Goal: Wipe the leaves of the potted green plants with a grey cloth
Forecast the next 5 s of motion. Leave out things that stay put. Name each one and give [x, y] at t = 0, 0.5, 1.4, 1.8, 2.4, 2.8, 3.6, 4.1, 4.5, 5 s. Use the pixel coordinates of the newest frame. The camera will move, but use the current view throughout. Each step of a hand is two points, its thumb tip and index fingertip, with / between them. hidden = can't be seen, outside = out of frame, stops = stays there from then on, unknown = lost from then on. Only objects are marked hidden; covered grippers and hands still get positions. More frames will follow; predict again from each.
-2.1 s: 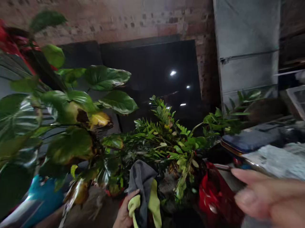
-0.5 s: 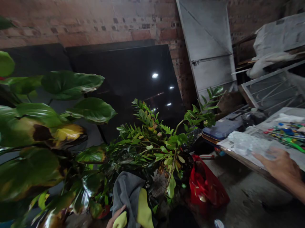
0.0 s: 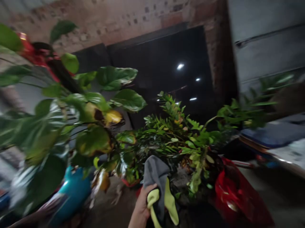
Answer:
grey and yellow-green cloth: [158, 187] [164, 207] [151, 201] [157, 204] [165, 208] [149, 167] [168, 187] [169, 193] [172, 188] [168, 190]
left hand: [156, 186]/[153, 186] [163, 197]/[161, 192] [148, 202]/[148, 189] [154, 213]/[152, 205] [159, 212]/[162, 217] [148, 170]/[146, 168] [166, 182]/[163, 178] [169, 181]/[166, 178] [172, 181]/[167, 176] [167, 183]/[163, 176]

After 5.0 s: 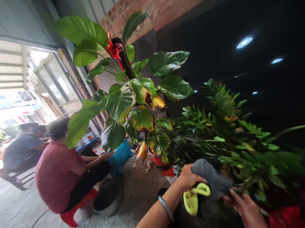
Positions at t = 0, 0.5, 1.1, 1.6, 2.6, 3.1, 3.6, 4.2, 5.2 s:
grey and yellow-green cloth: [206, 182] [208, 186] [199, 169] [186, 173] [176, 171] [175, 179] [181, 173] [189, 166] [199, 134]
left hand: [206, 176]/[201, 168] [205, 183]/[198, 173] [192, 174]/[187, 165] [181, 177]/[177, 168] [170, 171]/[166, 164] [171, 176]/[167, 171] unknown

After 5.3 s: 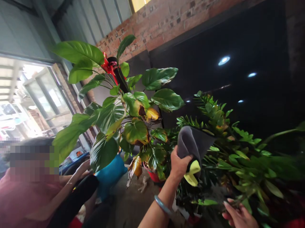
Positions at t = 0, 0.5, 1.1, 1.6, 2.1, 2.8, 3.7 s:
grey and yellow-green cloth: [193, 149] [190, 147] [209, 187] [217, 189] [206, 173] [193, 152] [193, 175]
left hand: [192, 161]/[188, 153] [190, 156]/[185, 149] [205, 180]/[202, 171] [214, 185]/[209, 176] unknown

